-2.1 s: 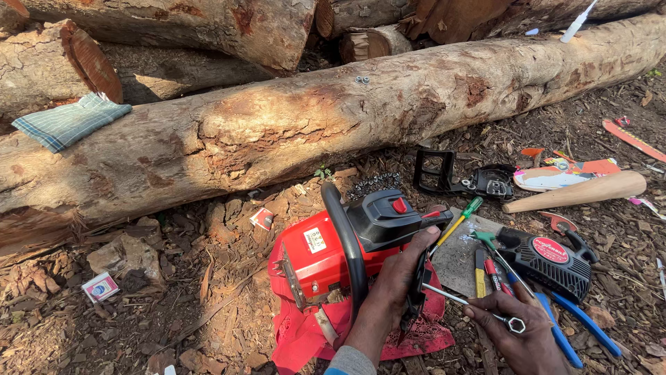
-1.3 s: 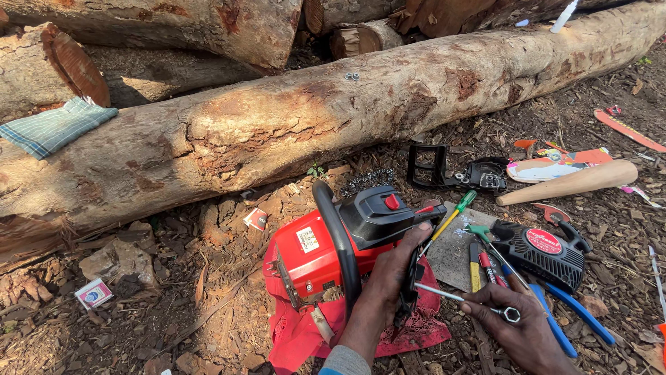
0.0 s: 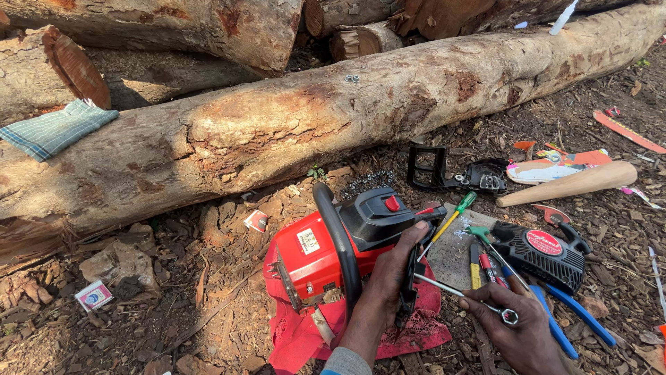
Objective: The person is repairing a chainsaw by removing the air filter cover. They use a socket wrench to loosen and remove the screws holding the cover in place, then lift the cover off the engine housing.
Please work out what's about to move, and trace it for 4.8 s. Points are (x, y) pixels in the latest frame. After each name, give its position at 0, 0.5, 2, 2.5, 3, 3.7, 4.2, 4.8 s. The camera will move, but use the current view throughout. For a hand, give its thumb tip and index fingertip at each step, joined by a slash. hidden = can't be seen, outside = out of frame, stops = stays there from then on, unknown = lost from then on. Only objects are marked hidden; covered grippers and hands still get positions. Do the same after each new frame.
metal T-shaped socket wrench: (467, 298) (464, 293) (463, 312) (466, 311) (462, 318) (456, 308) (428, 322) (435, 317)
left hand: (419, 229)/(427, 260) (416, 227)/(424, 251) (419, 233)/(426, 238) (414, 222)/(431, 230) (416, 233)/(429, 235) (412, 232)/(427, 234) (406, 236)/(418, 225) (404, 234)/(420, 234)
right hand: (465, 306)/(470, 300) (463, 303)/(464, 290) (460, 321)/(462, 315) (465, 317)/(468, 309) (461, 327)/(463, 323) (444, 332)/(444, 317) (428, 328)/(426, 316) (437, 323)/(430, 305)

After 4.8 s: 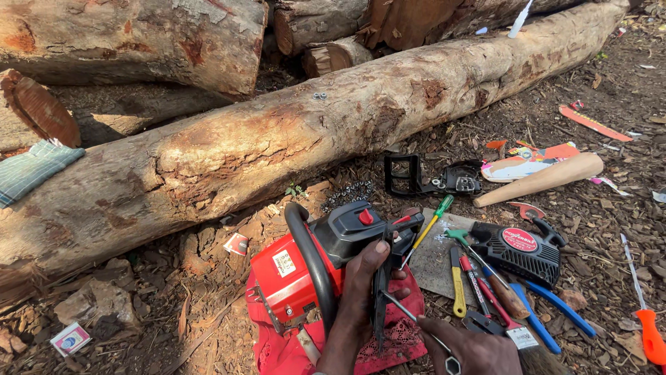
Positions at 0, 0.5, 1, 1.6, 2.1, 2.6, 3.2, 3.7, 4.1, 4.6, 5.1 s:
metal T-shaped socket wrench: (420, 326) (431, 313) (441, 305) (437, 312) (413, 333) (411, 326) (412, 317) (417, 312) (419, 308) (426, 306) (429, 298)
right hand: (424, 331)/(415, 314) (426, 319)/(428, 306) (437, 307)/(435, 305) (437, 320)/(433, 307) (421, 338)/(408, 320) (416, 333)/(411, 321) (424, 339)/(418, 321) (422, 332)/(422, 315) (423, 325)/(417, 305) (427, 316)/(428, 308) (431, 310)/(428, 302)

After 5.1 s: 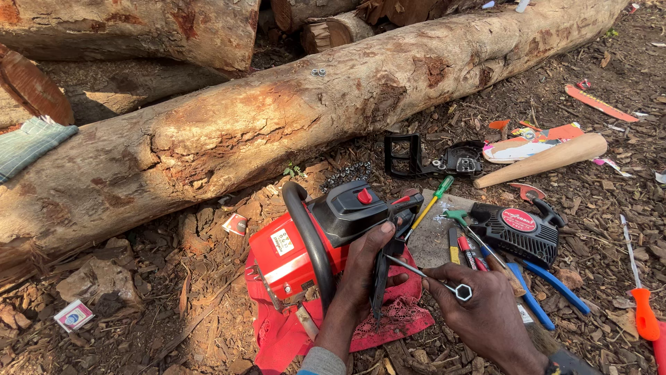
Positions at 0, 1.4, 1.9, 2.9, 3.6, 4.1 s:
metal T-shaped socket wrench: (427, 277) (439, 287) (434, 292) (448, 287) (458, 280) (454, 287)
left hand: (384, 228)/(396, 228) (378, 225)/(397, 229) (385, 224)/(403, 228) (384, 217)/(403, 220) (382, 218)/(403, 220) (401, 220)/(412, 220)
right hand: (428, 288)/(425, 281) (434, 290)/(437, 292) (427, 296)/(429, 289) (448, 293)/(442, 281) (460, 287)/(462, 277) (451, 292)/(451, 285)

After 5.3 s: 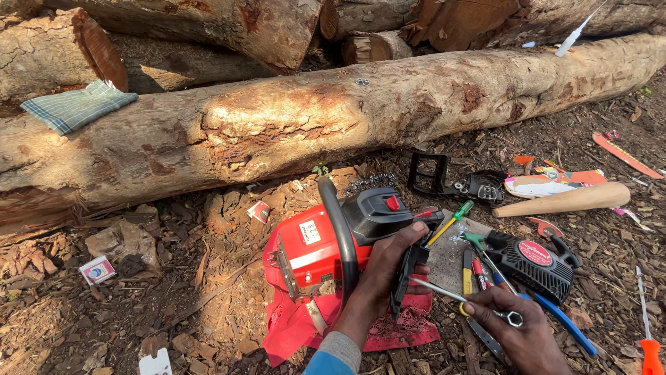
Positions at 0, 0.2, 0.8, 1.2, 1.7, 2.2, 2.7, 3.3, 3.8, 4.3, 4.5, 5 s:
metal T-shaped socket wrench: (465, 301) (463, 305) (457, 308) (438, 305) (425, 298) (428, 306) (426, 301) (428, 301) (411, 290) (403, 312) (405, 313) (397, 308)
black plastic cover with round opening: (405, 276) (405, 277) (404, 277) (397, 277) (395, 283) (397, 285) (397, 282) (398, 282) (395, 284) (394, 288) (392, 287) (387, 287)
left hand: (416, 229)/(427, 241) (418, 225)/(431, 237) (416, 225)/(423, 235) (399, 228)/(408, 231) (391, 237)/(396, 232) (395, 236)/(403, 230) (391, 233)/(403, 232) (389, 234)/(400, 234) (398, 228)/(407, 234) (399, 231)/(407, 239) (395, 227)/(404, 238) (394, 230)/(398, 241)
right hand: (467, 310)/(468, 306) (467, 311)/(467, 306) (451, 314)/(456, 304) (444, 307)/(433, 302) (426, 301)/(421, 299) (426, 306)/(421, 303) (429, 305)/(423, 303) (424, 304)/(422, 300) (414, 314)/(413, 290) (411, 351)/(403, 299) (409, 327)/(402, 298) (405, 351)/(400, 302)

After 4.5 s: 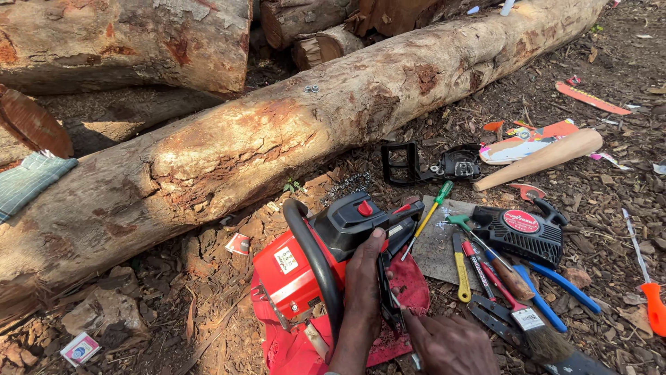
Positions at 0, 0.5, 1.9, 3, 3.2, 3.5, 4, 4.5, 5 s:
metal T-shaped socket wrench: (404, 318) (396, 313) (396, 309) (446, 274) (457, 271) (434, 319) stops
black plastic cover with round opening: (387, 292) (383, 292) (383, 290) (385, 287) (410, 303) (416, 311) (398, 306) stops
red-handled paintbrush: (523, 315) (523, 315) (523, 315) (523, 315) (523, 315) (523, 315) (511, 284) (446, 307) (441, 301)
left hand: (376, 231)/(390, 238) (375, 234)/(385, 241) (374, 234)/(382, 240) (380, 236)/(393, 248) (434, 276)/(393, 245) (434, 270)/(412, 256) (384, 256)/(404, 267) (386, 260)/(407, 264) (402, 267)/(409, 254)
right hand: (415, 325)/(401, 299) (416, 350)/(401, 302) (415, 343)/(400, 297) (445, 282)/(445, 275) (458, 280)/(452, 268) (477, 309)/(469, 271) (508, 288)/(507, 258) (440, 302)/(439, 288) (440, 294)/(437, 284)

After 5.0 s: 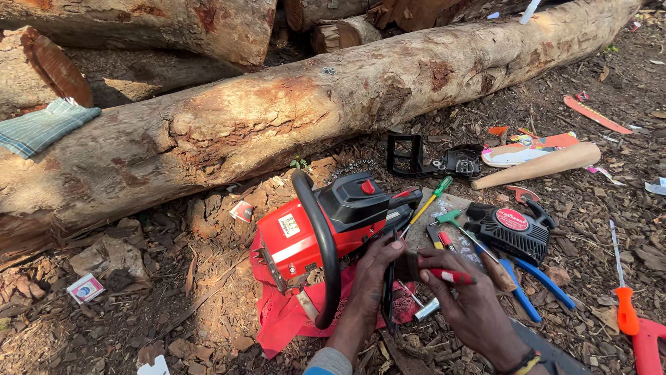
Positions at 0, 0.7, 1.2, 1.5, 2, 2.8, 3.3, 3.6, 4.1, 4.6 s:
black plastic cover with round opening: (388, 286) (383, 287) (386, 282) (384, 279) (389, 280) (389, 302) (403, 297) (417, 280) (398, 262) (373, 249)
red-handled paintbrush: (429, 272) (461, 262) (463, 261) (441, 293) (455, 268) (563, 279) (563, 336) (569, 312) (493, 286) (503, 231)
left hand: (395, 245)/(402, 238) (387, 244)/(401, 240) (391, 253)/(399, 223) (383, 257)/(397, 222) (379, 241)/(404, 225) (368, 257)/(407, 251) (385, 243)/(425, 233) (391, 221)/(440, 214) (364, 199)/(410, 207) (353, 207)/(384, 199)
right hand: (428, 275)/(426, 266) (449, 268)/(439, 259) (450, 260)/(442, 258) (440, 275)/(432, 279) (463, 260)/(455, 258) (504, 258)/(501, 241) (508, 256)/(504, 244) (491, 252)/(479, 239) (450, 263)/(437, 250) (505, 223)/(497, 229)

